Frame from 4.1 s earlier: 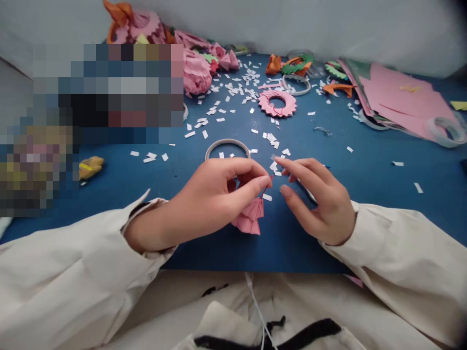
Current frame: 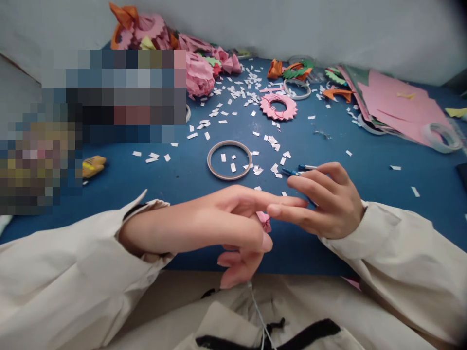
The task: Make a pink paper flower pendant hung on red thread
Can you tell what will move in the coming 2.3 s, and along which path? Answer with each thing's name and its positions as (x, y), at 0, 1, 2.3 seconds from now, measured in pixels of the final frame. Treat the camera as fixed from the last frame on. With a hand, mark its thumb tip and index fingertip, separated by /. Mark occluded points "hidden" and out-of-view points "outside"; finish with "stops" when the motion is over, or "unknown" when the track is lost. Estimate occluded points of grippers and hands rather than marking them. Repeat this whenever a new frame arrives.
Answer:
pink folded paper flower with red thread: (263, 222) (259, 199) (282, 215)
left hand: (276, 253)/(314, 247) (254, 182)/(289, 188) (256, 187)/(286, 168)
right hand: (288, 207)/(259, 211) (303, 193)/(283, 181) (299, 198)/(295, 213)

